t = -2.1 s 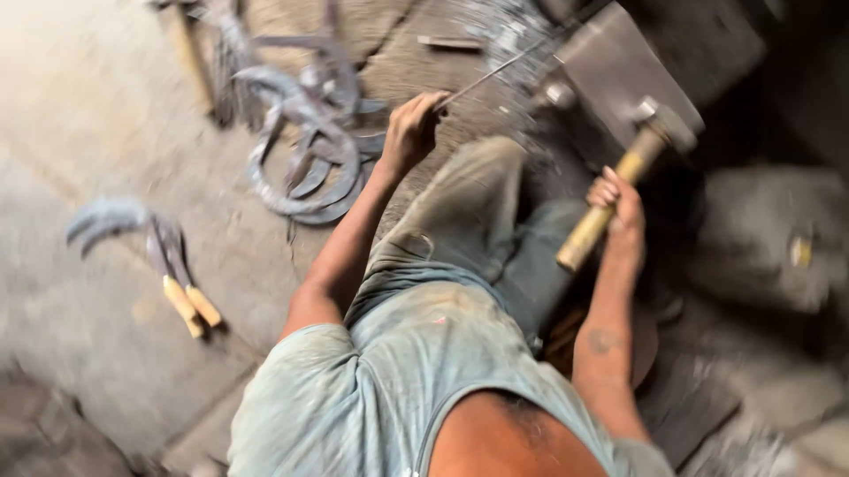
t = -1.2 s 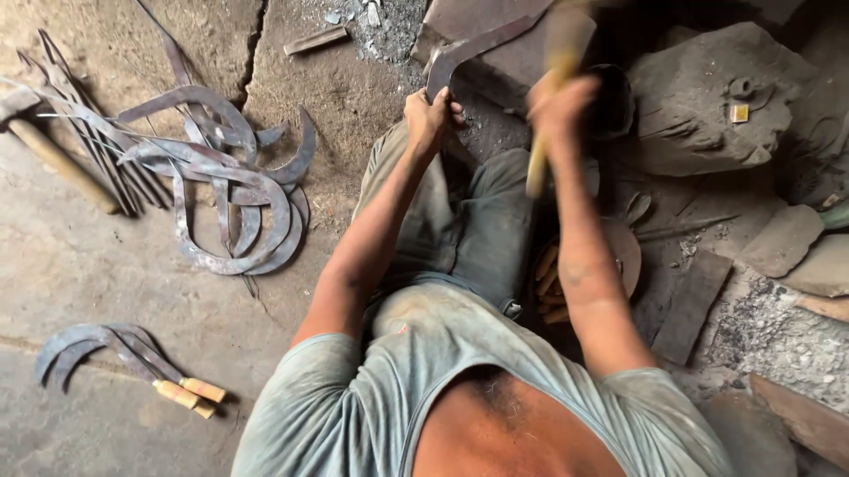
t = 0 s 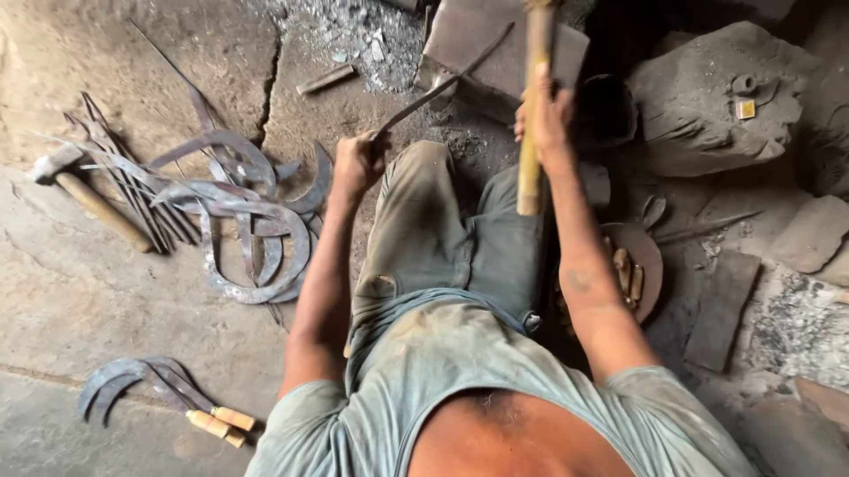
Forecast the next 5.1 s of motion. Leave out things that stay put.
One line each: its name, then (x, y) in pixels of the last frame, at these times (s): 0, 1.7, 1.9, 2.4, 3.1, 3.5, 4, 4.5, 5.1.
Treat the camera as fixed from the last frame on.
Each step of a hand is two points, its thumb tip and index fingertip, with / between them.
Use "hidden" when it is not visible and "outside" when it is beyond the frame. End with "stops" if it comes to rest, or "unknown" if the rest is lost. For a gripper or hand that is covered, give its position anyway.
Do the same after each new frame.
sledge hammer with yellow handle: (537, 80) (531, 127) (531, 127) (531, 127) (531, 127) (531, 127) (531, 127) (531, 127) (553, 111)
curved steel sickle blade: (418, 102) (351, 130) (363, 129) (383, 121) (459, 206) (462, 207) (480, 213) (490, 110) hidden
short wooden sickle handle: hidden hidden hidden (613, 281) (699, 170) (693, 125) (645, 122) (557, 109) (493, 46)
left hand: (382, 143)/(388, 147) (345, 158)/(350, 176) (357, 157)/(358, 173) (374, 149)/(375, 156) (423, 218)/(431, 220) (432, 221)/(440, 221) (457, 241)/(466, 236) (481, 108)/(475, 73) (529, 52)/(491, 65)
right hand: (545, 71)/(534, 101) (617, 227)/(618, 234) (612, 257)/(629, 261) (598, 273)/(603, 270) (744, 144)/(736, 145) (759, 91)/(740, 103) (716, 75)/(685, 106) (549, 81)/(559, 87) (549, 107)/(536, 110)

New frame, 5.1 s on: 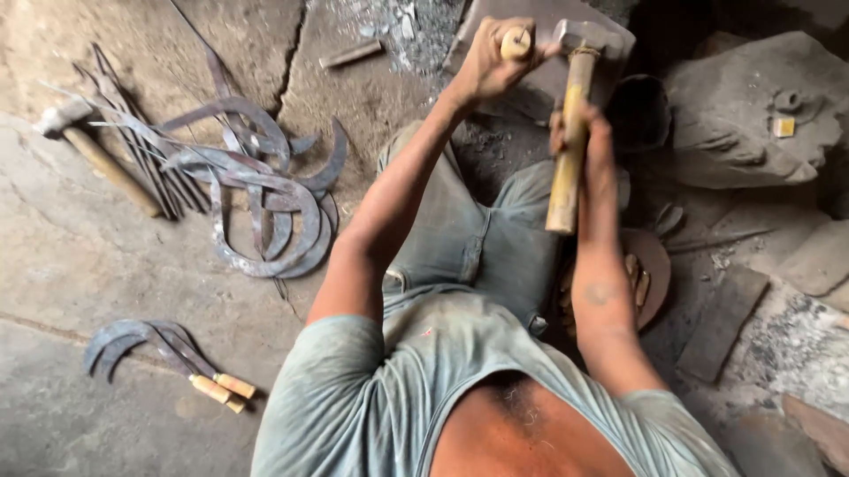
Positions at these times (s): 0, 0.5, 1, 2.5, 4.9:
sledge hammer with yellow handle: (573, 117) (658, 115) (612, 158) (625, 293) (751, 236)
short wooden sickle handle: (516, 44) (510, 66) (489, 82) (510, 58) (490, 83)
short metal tube: (352, 54) (352, 54) (352, 54) (352, 54) (505, 21)
left hand: (553, 53)/(513, 63) (545, 64)/(517, 79) (525, 54)/(512, 71) (526, 19)/(517, 30) (516, 24)/(521, 18)
right hand: (570, 112)/(556, 114) (650, 114)/(651, 62) (575, 123)/(592, 114) (596, 269)/(614, 268) (728, 205)/(760, 206)

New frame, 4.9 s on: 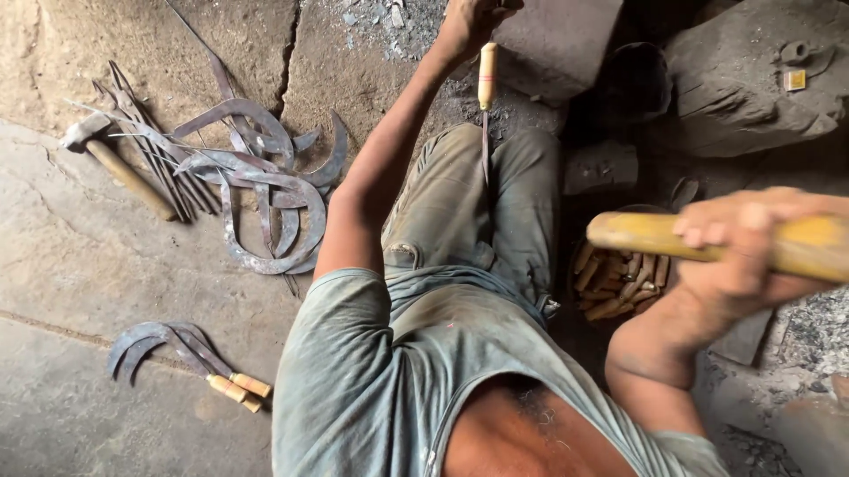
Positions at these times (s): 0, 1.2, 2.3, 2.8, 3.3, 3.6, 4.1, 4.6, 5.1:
sledge hammer with yellow handle: (769, 241) (700, 132) (548, 94) (583, 130) (615, 92) (643, 60) outside (598, 74) (641, 49)
curved steel sickle blade: (486, 152) (486, 152) (475, 169) hidden hidden hidden hidden (364, 76) (428, 167)
short wooden sickle handle: (487, 76) (487, 76) (493, 65) (515, 28) (489, 13) (458, 14) (455, 27) (433, 3) (490, 13)
short metal tube: (501, 4) hidden outside stops
left hand: (511, 6)/outside outside (503, 69)/(492, 78) (540, 34)/(528, 33) (517, 4)/(494, 21) (498, 6)/(481, 18) (506, 21)/(496, 33) (481, 21)/(468, 3) (495, 43)/(491, 65)
right hand: (744, 207)/(778, 207) (618, 126)/(644, 124) (555, 56)/(544, 93) (570, 114)/(573, 127) unknown

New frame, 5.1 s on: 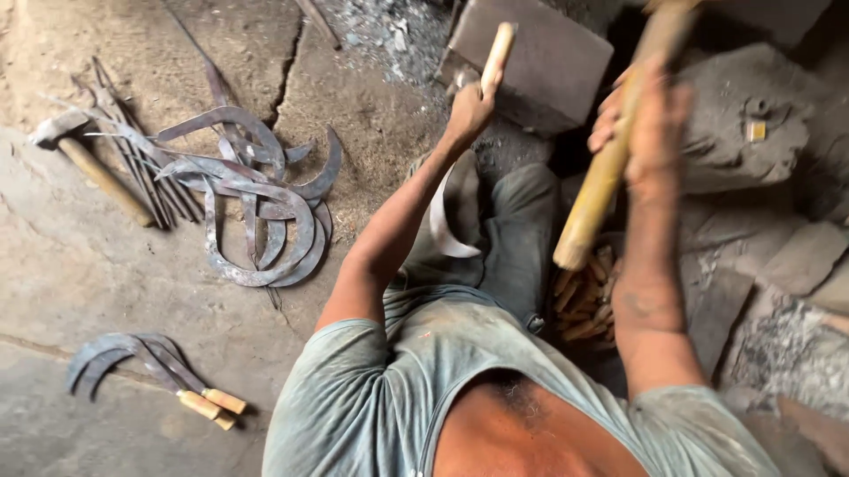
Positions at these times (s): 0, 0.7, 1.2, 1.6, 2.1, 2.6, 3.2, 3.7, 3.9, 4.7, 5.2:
sledge hammer with yellow handle: (634, 106) (583, 121) (557, 134) (574, 159) (573, 137) (557, 140) (562, 152) (565, 149) (569, 150) (757, 123) (594, 113)
curved steel sickle blade: (439, 199) (451, 190) (460, 187) (466, 183) (471, 179) (476, 181) (541, 59) (603, 38) (605, 44) (533, 58) (541, 82)
short wooden sickle handle: (497, 57) (521, 70) (533, 75) (549, 68) (567, 58) (568, 55) outside (516, 96) (528, 103) (488, 100) (483, 130)
left hand: (493, 80)/(488, 100) (495, 89)/(489, 115) (498, 96)/(493, 122) (471, 145)/(463, 166) (476, 140)/(453, 146) (474, 139)/(454, 148) (424, 42)/(438, 55) (528, 74)/(532, 84) (470, 80)/(466, 89) (501, 94)/(493, 106) (488, 122)/(480, 121)
right hand: (640, 68)/(617, 97) (564, 89)/(572, 105) (535, 125)/(543, 140) (557, 149)/(562, 160) (555, 124)/(565, 137) (537, 134)/(545, 139) (555, 136)/(560, 149) (558, 139)/(567, 159) (562, 136)/(563, 155) (597, 116)/(604, 116) (573, 105)/(588, 106)

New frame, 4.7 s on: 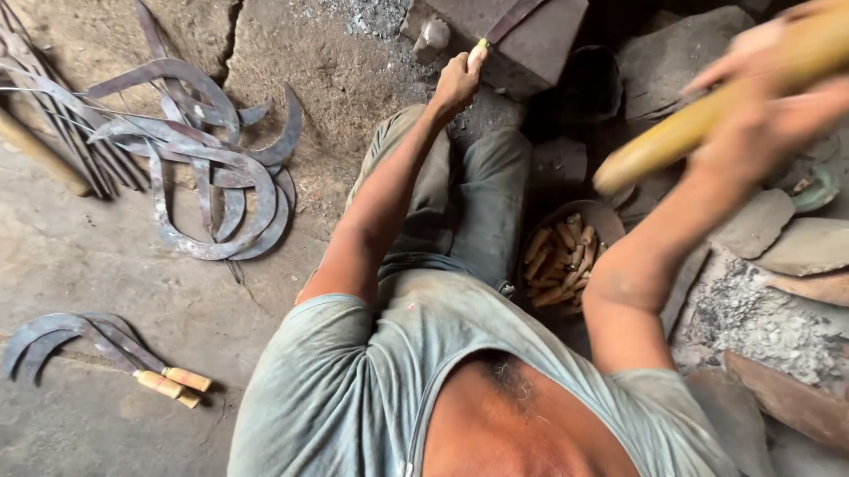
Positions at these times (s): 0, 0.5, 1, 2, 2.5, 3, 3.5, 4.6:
sledge hammer with yellow handle: (756, 82) (582, 71) (738, 117) (532, 96) (755, 142) (592, 111) (530, 103) (561, 82)
curved steel sickle blade: (520, 13) (525, 42) (524, 56) (515, 48) (531, 53) (531, 51) (521, 48) (496, 29)
short wooden sickle handle: (471, 64) (461, 99) (460, 166) (450, 153) (469, 164) (462, 169) (460, 166) (457, 178)
left hand: (482, 51)/(474, 64) (469, 83)/(461, 82) (477, 113)/(475, 144) (468, 101)/(461, 133) (499, 118)/(492, 129) (491, 118)/(483, 140) (490, 121)/(482, 142) (472, 126)/(470, 151)
right hand: (588, 77)/(595, 76) (560, 64)/(576, 63) (761, 57)/(793, 58) (510, 111)/(523, 107) (671, 100)/(722, 91) (563, 96)/(575, 99) (517, 117)/(532, 108) (547, 73)/(563, 78)

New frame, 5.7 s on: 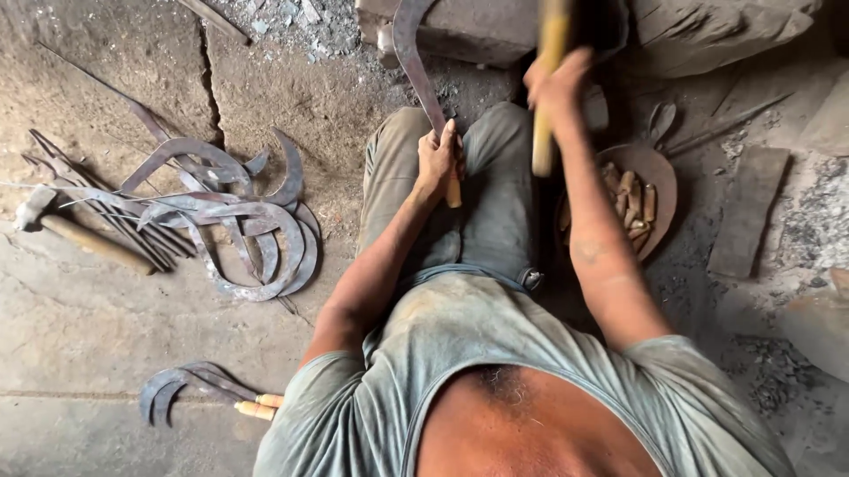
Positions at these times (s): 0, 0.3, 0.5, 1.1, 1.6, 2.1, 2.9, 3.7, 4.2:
sledge hammer with yellow handle: (550, 60) (604, 49) (565, 42) (506, 76) (514, 49) (512, 53) (517, 75) (511, 79) (531, 70)
curved steel sickle blade: (405, 40) (396, 38) (392, 36) (259, 83) (184, 301) (166, 454) stops
short wooden sickle handle: (451, 179) (446, 180) (441, 178) (327, 134) (275, 301) (261, 415) stops
curved steel sickle blade: (271, 212) (271, 212) (271, 212) (271, 212) (271, 212) (271, 212) (221, 322) (186, 143) (423, 8)
left hand: (453, 121)/(457, 145) (447, 121)/(450, 145) (443, 118)/(447, 144) (327, 104)/(330, 115) (269, 283)/(265, 292) (236, 359)/(233, 362) (222, 324)/(225, 330) (206, 216)/(211, 221) (410, 49)/(418, 58)
right hand: (557, 46)/(577, 49) (573, 36)/(599, 39) (544, 52)/(558, 55) (488, 106)/(500, 103) (492, 83)/(511, 68) (491, 82)/(511, 59) (491, 93)/(508, 76) (491, 96)/(505, 93) (517, 74)/(520, 80)

